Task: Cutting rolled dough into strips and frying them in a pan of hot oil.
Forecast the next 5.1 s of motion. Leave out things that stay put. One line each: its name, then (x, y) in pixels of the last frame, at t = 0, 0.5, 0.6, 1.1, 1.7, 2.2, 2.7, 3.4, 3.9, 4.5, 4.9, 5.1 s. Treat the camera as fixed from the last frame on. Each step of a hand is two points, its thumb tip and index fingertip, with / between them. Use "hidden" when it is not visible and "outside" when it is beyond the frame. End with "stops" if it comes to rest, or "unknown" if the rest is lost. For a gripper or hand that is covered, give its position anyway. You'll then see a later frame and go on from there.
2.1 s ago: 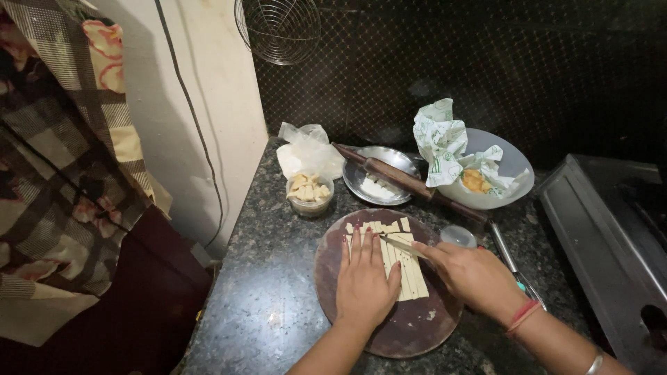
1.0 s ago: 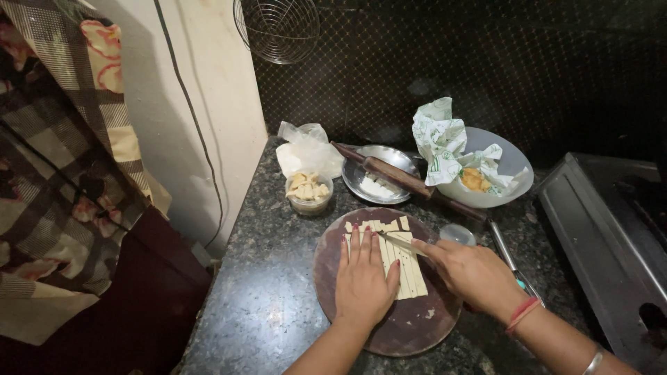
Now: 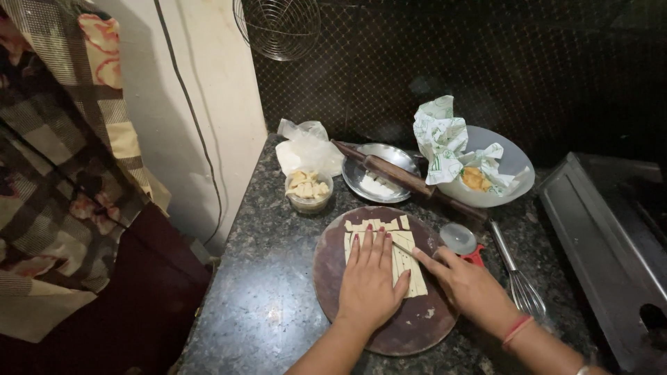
knife with teal handle: (425, 261) (427, 259) (429, 260) (450, 270) (410, 261) (404, 257) (404, 257) (413, 265) (422, 265) (423, 271) stops
left hand: (407, 271)/(385, 235) (408, 272)/(393, 236) (409, 272)/(393, 235) (399, 258)/(374, 229) (368, 256)/(350, 230) (369, 255)/(348, 231) (370, 256)/(351, 230) (396, 267)/(355, 232) (395, 267)/(356, 232) (394, 265)/(356, 231) (396, 267)/(360, 230) (407, 276)/(368, 229)
right hand: (441, 283)/(414, 248) (441, 280)/(416, 244) (443, 281)/(419, 246) (467, 304)/(441, 259) (425, 278)/(400, 248) (419, 273)/(393, 243) (420, 269)/(394, 242) (428, 285)/(403, 254) (438, 285)/(414, 252) (439, 290)/(413, 257) stops

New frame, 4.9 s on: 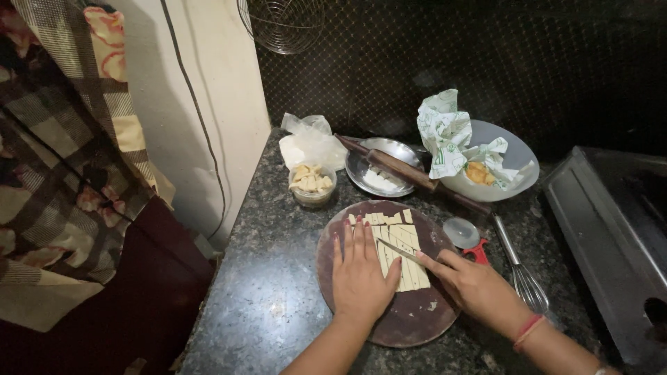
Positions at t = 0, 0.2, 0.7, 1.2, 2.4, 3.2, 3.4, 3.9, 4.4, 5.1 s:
knife with teal handle: (424, 264) (425, 264) (434, 265) (435, 266) (413, 254) (391, 252) (389, 255) (401, 260) (405, 264) (416, 267)
left hand: (399, 259)/(363, 223) (409, 268)/(371, 222) (415, 273)/(376, 222) (414, 272)/(377, 224) (355, 239)/(333, 212) (350, 236)/(328, 212) (362, 237)/(340, 213) (371, 249)/(348, 219) stops
right hand: (442, 285)/(414, 251) (440, 284)/(416, 252) (448, 288)/(425, 253) (450, 287)/(428, 253) (414, 263)/(400, 236) (404, 266)/(378, 239) (401, 271)/(378, 245) (409, 278)/(388, 249) (414, 281)/(395, 254) (432, 289)/(406, 258)

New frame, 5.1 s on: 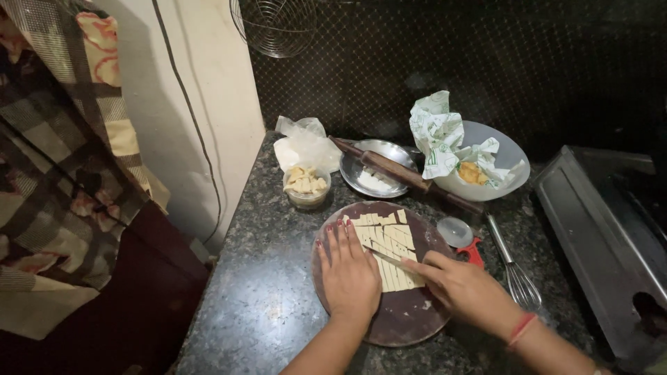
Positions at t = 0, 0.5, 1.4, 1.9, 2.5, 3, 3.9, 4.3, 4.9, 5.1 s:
knife with teal handle: (411, 268) (418, 275) (427, 284) (428, 286) (392, 276) (382, 275) (387, 281) (391, 284) stops
left hand: (367, 252)/(345, 223) (371, 251)/(344, 222) (373, 253)/(344, 223) (373, 254)/(344, 224) (340, 248)/(318, 227) stops
right hand: (427, 290)/(401, 259) (432, 297)/(408, 264) (445, 314)/(423, 274) (446, 315)/(424, 275) (404, 295)/(384, 259) (391, 292)/(372, 258) (402, 300)/(380, 268) (405, 305)/(384, 271) (409, 316)/(384, 280) (409, 308)/(386, 273)

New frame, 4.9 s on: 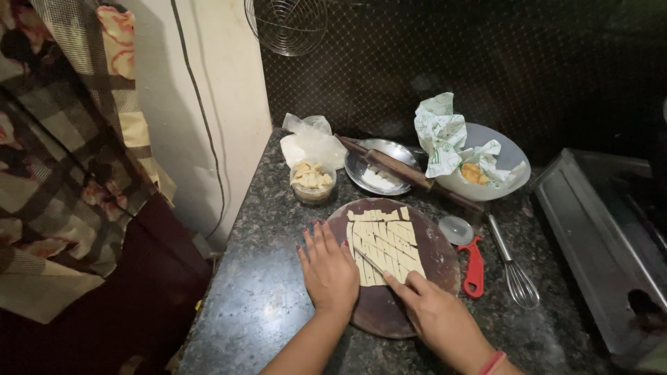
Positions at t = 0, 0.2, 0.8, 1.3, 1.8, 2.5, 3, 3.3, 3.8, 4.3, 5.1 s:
knife with teal handle: (392, 280) (396, 279) (406, 288) (385, 275) (375, 277) (395, 289) (443, 243) (436, 240) (457, 250) stops
small piece of dough: (350, 215) (350, 215) (350, 215) (350, 215) (350, 215) (350, 215) (403, 198) (444, 186) (538, 157) outside outside
left hand: (343, 246)/(321, 222) (345, 245)/(322, 223) (342, 245)/(320, 223) (336, 245)/(323, 223) (337, 244)/(322, 222) (334, 242)/(327, 223) (355, 214)/(346, 206) (352, 211)/(346, 209) (524, 165)/(511, 159) outside outside
right hand: (410, 309)/(387, 273) (410, 301)/(388, 267) (422, 317)/(400, 276) (397, 299)/(380, 262) (395, 304)/(375, 267) (414, 308)/(390, 273) (437, 251)/(436, 230) (430, 247)/(437, 224) (538, 171)/(530, 163) outside outside

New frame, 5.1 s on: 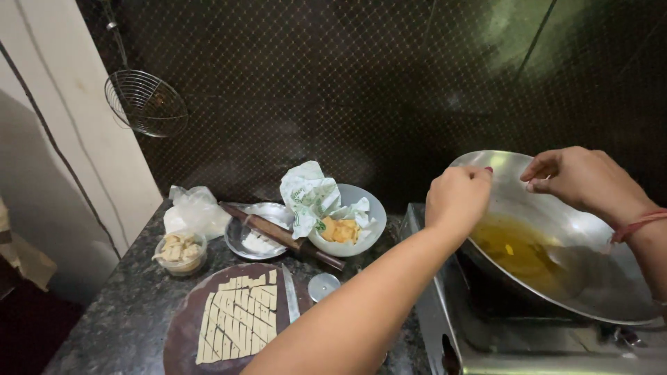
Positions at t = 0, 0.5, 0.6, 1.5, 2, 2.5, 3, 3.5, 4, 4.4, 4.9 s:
left hand: (489, 168)/(486, 183) (483, 165)/(482, 172) (480, 164)/(479, 171) (384, 165)/(389, 162) (245, 265)/(247, 264) (238, 303)/(225, 278) (210, 300)/(215, 279) (223, 299)/(223, 279) (245, 303)/(238, 280) stops
right hand: (527, 187)/(531, 178) (526, 184)/(528, 174) (528, 186)/(528, 175) (455, 167)/(454, 158) (301, 283)/(304, 263) (281, 304)/(285, 281) (280, 278)/(281, 266) (280, 281)/(279, 263) (282, 293)/(288, 272) (279, 301)/(288, 279) (303, 299)/(314, 278)

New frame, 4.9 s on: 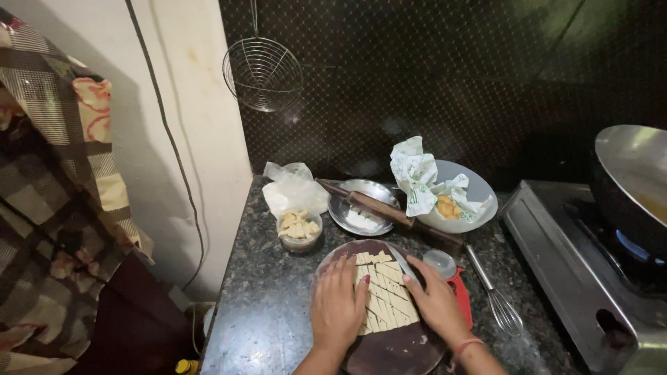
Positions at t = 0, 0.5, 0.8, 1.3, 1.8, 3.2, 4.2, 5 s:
left hand: (365, 279)/(350, 258) (365, 279)/(349, 257) (365, 279)/(349, 258) (364, 279)/(348, 257) (358, 281)/(347, 257) (354, 279)/(346, 259) (350, 279)/(337, 262) (348, 278)/(341, 265)
right hand: (408, 278)/(413, 259) (412, 281)/(411, 261) (410, 285)/(411, 263) (408, 285)/(409, 263) (409, 288)/(407, 264) (414, 290)/(405, 263) stops

